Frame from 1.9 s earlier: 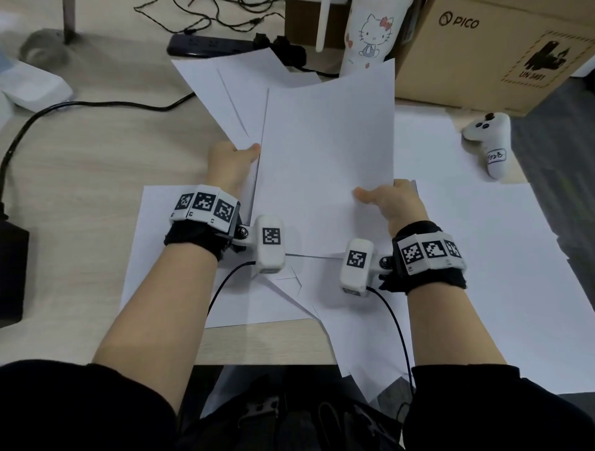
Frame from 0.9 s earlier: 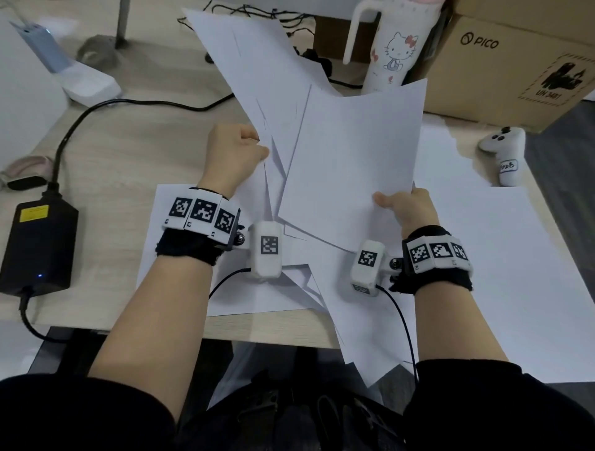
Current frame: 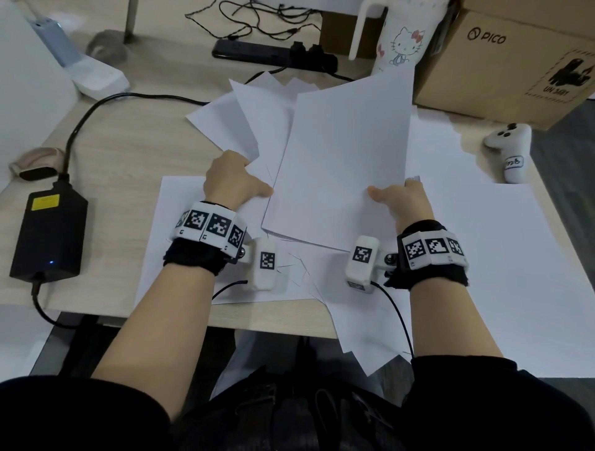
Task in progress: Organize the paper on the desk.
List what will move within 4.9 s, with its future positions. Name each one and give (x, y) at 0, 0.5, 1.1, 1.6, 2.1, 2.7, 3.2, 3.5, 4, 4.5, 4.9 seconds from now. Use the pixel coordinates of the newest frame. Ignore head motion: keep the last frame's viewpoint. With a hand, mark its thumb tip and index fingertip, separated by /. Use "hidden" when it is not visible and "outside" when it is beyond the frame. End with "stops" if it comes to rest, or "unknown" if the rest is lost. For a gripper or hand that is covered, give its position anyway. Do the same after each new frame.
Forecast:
stack of white paper: (342, 163) (358, 160) (327, 169) (332, 174) (320, 180) (235, 104) (195, 26) (223, 52) (296, 92) (286, 80) (272, 76)
fanned white sheets: (265, 126) (284, 104) (230, 183) (222, 185) (197, 181) (72, 102) hidden hidden hidden hidden hidden
left hand: (271, 191)/(254, 185) (263, 143)/(253, 136) (206, 191)/(169, 169) (227, 212)/(225, 206) (205, 212)/(197, 199) (77, 135)/(74, 125) (32, 85)/(23, 72) (56, 78)/(88, 105) (205, 137)/(223, 140) (189, 112)/(203, 126) (176, 99)/(177, 92)
right hand: (370, 187)/(385, 188) (373, 188)/(396, 185) (358, 193)/(370, 192) (357, 201)/(372, 200) (351, 207)/(362, 205) (312, 159)/(313, 163) (319, 103)/(324, 107) (337, 135)/(338, 126) (349, 160)/(350, 154) (343, 155)/(373, 123) (353, 121)/(354, 120)

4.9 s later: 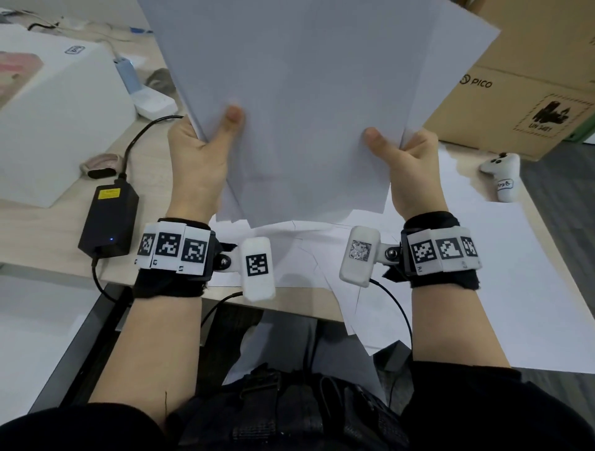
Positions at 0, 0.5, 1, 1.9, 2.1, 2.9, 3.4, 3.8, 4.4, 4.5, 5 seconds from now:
stack of white paper: (307, 98) (319, 114) (323, 118) (340, 131) (336, 141) (314, 196) (315, 204) (315, 204) (324, 203) (325, 204) (319, 203)
white paper sheet: (288, 256) (288, 256) (288, 256) (288, 256) (288, 256) (288, 256) (288, 256) (222, 249) (204, 237) (180, 228) (169, 206)
left hand: (238, 111)/(242, 104) (262, 110)/(251, 97) (262, 116)/(265, 137) (263, 140)/(278, 155) (257, 161)/(279, 170) (233, 240)/(190, 230) (245, 242)/(182, 233) (214, 233)/(180, 215) (195, 216)/(186, 216) (157, 194)/(147, 197) (187, 212)/(182, 197)
right hand: (364, 133)/(365, 133) (352, 149)/(364, 127) (351, 155)/(359, 149) (355, 179)/(363, 165) (346, 205)/(352, 192) (337, 227)/(358, 226) (341, 230)/(358, 229) (343, 231)/(362, 229) (347, 232)/(371, 231) (350, 231)/(374, 231) (346, 231)/(362, 229)

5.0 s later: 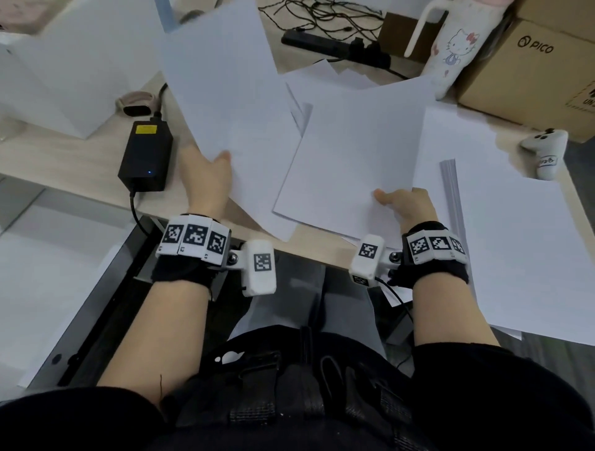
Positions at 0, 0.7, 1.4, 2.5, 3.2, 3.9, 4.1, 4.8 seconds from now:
stack of white paper: (353, 160) (292, 70) (364, 87) (383, 100) (476, 151) (529, 244) (522, 252) (530, 251)
white paper sheet: (234, 116) (151, 30) hidden hidden hidden hidden hidden hidden
left hand: (225, 152)/(221, 136) (193, 75)/(208, 73) (306, 103)/(298, 93) (322, 139)/(319, 132) (420, 174)/(425, 176) (474, 246)/(452, 229) (482, 249)/(453, 231) (497, 241)/(501, 213)
right hand: (379, 190)/(394, 191) (345, 112)/(348, 117) (399, 138)/(415, 114) (402, 159)/(399, 153) (517, 210)/(521, 210) outside/(588, 297) (585, 286)/(583, 278) (562, 284)/(583, 274)

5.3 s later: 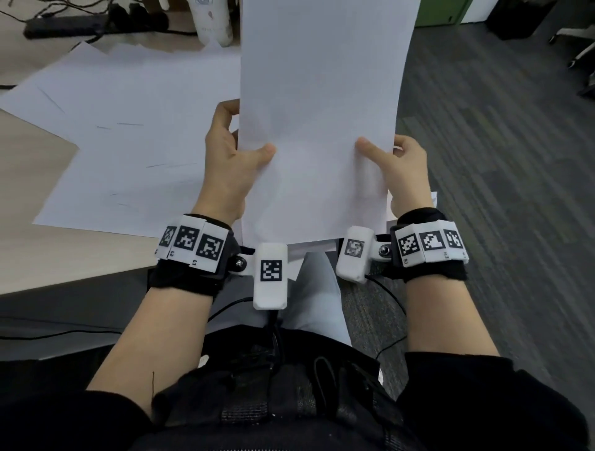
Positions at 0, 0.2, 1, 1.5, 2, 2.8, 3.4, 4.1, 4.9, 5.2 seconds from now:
stack of white paper: (321, 116) (296, 96) (233, 94) (103, 117) outside outside outside outside outside outside
left hand: (272, 152)/(256, 114) (233, 130)/(207, 84) (165, 127)/(163, 126) (30, 153)/(39, 163) outside outside outside outside (105, 181)/(99, 172) (164, 173)/(142, 167)
right hand: (358, 139)/(377, 140) (335, 115)/(357, 105) (259, 163)/(266, 139) (159, 153)/(155, 151) (57, 205)/(49, 201) outside/(32, 183) (5, 191)/(70, 180) outside/(53, 187) (113, 167)/(119, 158) (222, 152)/(232, 139)

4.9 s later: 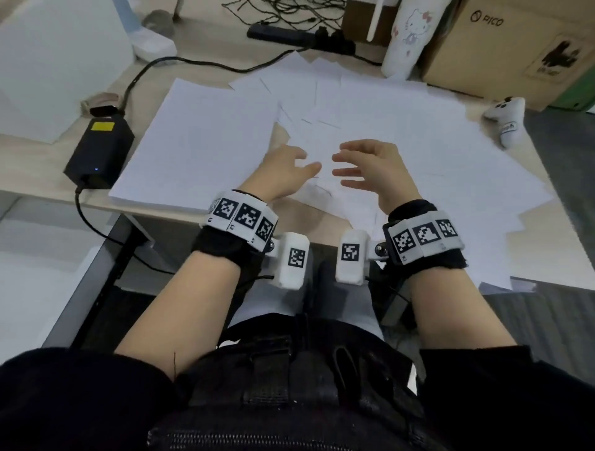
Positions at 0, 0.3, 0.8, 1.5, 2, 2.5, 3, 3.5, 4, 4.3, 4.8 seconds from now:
thin bunch of white sheets: hidden (379, 130) (379, 130) (379, 123) (389, 93) (395, 117) (382, 128) (383, 117) (397, 56) (397, 50) (386, 73)
left hand: (317, 163)/(302, 154) (348, 170)/(321, 160) (355, 144)/(328, 133) (347, 133)/(320, 118) (364, 106)/(369, 86) (360, 146)/(338, 111) (339, 144)/(341, 133) (354, 117)/(354, 123) (339, 72)/(349, 64) (327, 69)/(335, 59) (326, 84)/(336, 77)
right hand: (338, 155)/(338, 148) (408, 168)/(413, 160) (426, 153)/(455, 153) (411, 156)/(430, 153) (415, 128)/(421, 143) (435, 154)/(436, 150) (429, 159)/(428, 161) (427, 151)/(430, 152) (435, 91)/(455, 102) (475, 57)/(457, 70) (399, 99)/(396, 98)

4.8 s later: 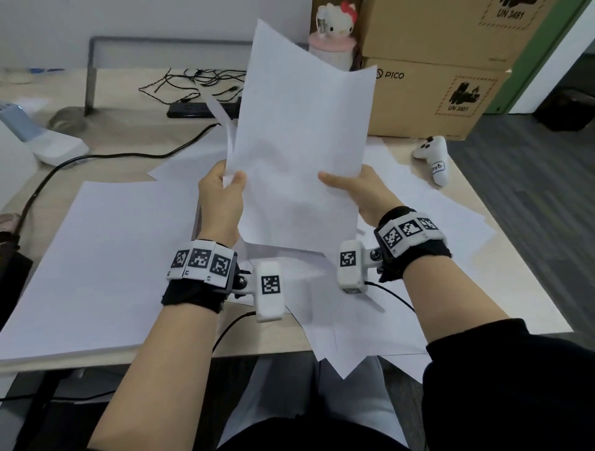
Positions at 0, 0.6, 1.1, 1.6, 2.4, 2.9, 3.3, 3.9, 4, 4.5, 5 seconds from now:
thin bunch of white sheets: (302, 149) (296, 105) (306, 105) (326, 109) (350, 186) (344, 175) (330, 169) (332, 158) (334, 148) (324, 157) (333, 164)
white paper sheet: hidden hidden hidden hidden (272, 206) (272, 206) (259, 182) (262, 161) (258, 150) (252, 136) (262, 168)
left hand: (241, 171)/(249, 165) (225, 148)/(228, 133) (250, 155)/(229, 134) (259, 131)/(264, 131) (288, 216)/(265, 215) (279, 198)/(254, 187) (273, 170)/(248, 177) (271, 154)/(259, 158) (268, 150)/(267, 152) (277, 163)/(280, 155) (266, 197)/(265, 176)
right hand: (321, 172)/(320, 169) (328, 150)/(320, 151) (343, 163)/(351, 147) (360, 155)/(364, 143) (386, 195)/(397, 193) (375, 182)/(394, 179) (361, 179)/(369, 180) (365, 172)/(369, 173) (369, 165)/(370, 164) (364, 169)/(363, 170) (371, 178)/(379, 180)

